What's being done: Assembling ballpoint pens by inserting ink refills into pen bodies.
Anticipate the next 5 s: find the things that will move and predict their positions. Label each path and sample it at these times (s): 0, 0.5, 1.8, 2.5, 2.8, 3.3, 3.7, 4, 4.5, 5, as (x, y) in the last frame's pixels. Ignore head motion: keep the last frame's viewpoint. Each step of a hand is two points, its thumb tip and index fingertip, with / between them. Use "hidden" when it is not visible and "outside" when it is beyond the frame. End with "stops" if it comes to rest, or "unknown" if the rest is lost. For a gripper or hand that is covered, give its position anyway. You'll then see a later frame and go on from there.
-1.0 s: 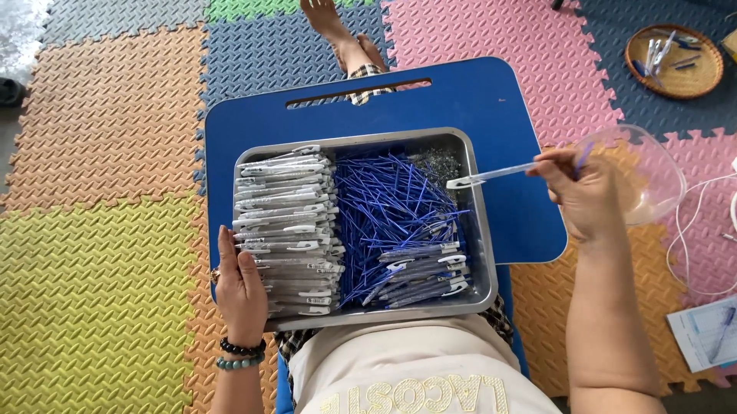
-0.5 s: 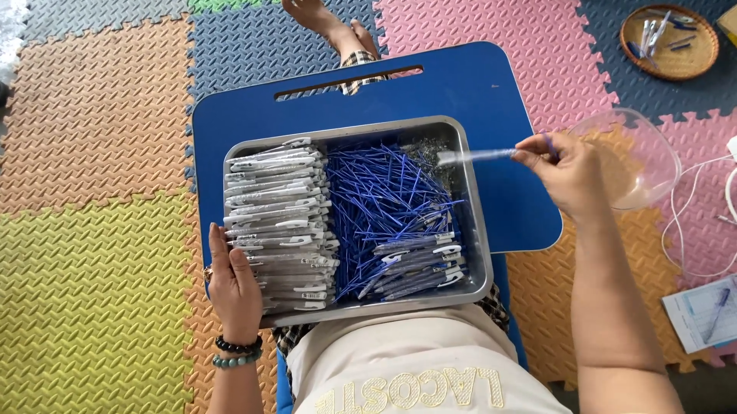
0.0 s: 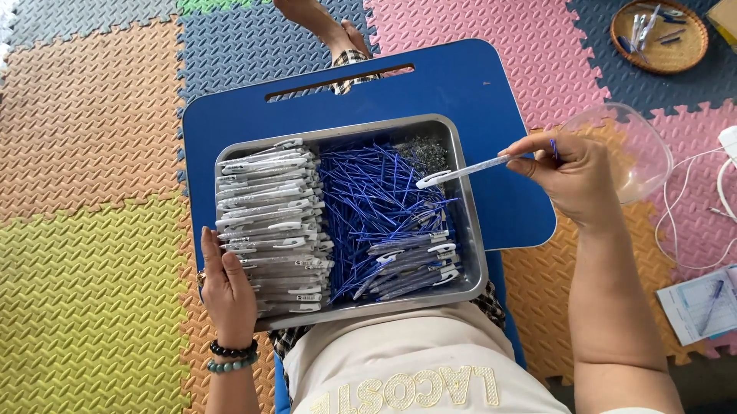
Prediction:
translucent pen barrel with white clip: (465, 170) (472, 156) (488, 164) (489, 162) (490, 170) (445, 163) (343, 163) (282, 183) (287, 189) (287, 189)
thin blue ink refill: (554, 149) (533, 138) (535, 157) (541, 148) (536, 149) (515, 144) (390, 143) (326, 167) (446, 189) (431, 208)
left hand: (228, 255)/(205, 230) (228, 254)/(203, 230) (233, 257)/(209, 232) (233, 256)/(209, 233) (234, 256)/(211, 232) (232, 255)/(207, 232) (225, 256)/(204, 227) (211, 257)/(207, 227) (272, 199)/(272, 191) (266, 197)/(265, 192)
right hand: (509, 168)/(513, 153) (500, 151)/(505, 143) (522, 143)/(527, 146) (535, 146)/(529, 141) (527, 149)/(523, 145) (484, 144)/(481, 138) (367, 144)/(364, 146) (315, 173)/(310, 172) (441, 197)/(441, 193) (432, 210)/(434, 203)

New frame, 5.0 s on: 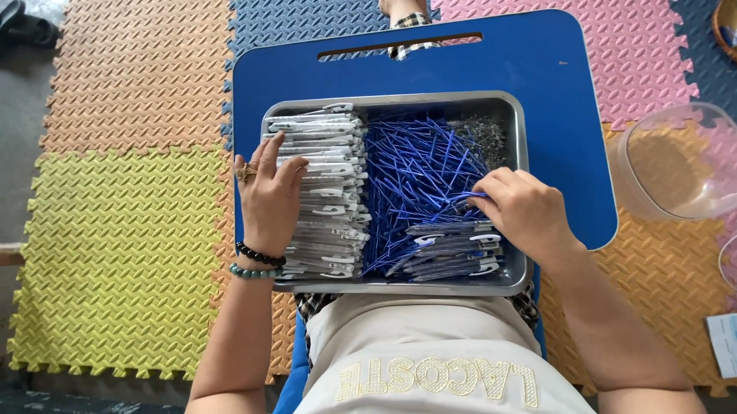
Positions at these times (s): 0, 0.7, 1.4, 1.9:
thin blue ink refill: (474, 195) (477, 218) (435, 215) (469, 186)
grey pen barrel with white clip: hidden hidden (413, 214) (405, 230)
left hand: (305, 164)/(305, 159) (299, 167)/(305, 157) (406, 237)/(413, 199) (404, 229)/(403, 196)
right hand: (475, 198)/(479, 191) (483, 224)/(480, 210) (428, 213)/(420, 199) (443, 191)/(443, 194)

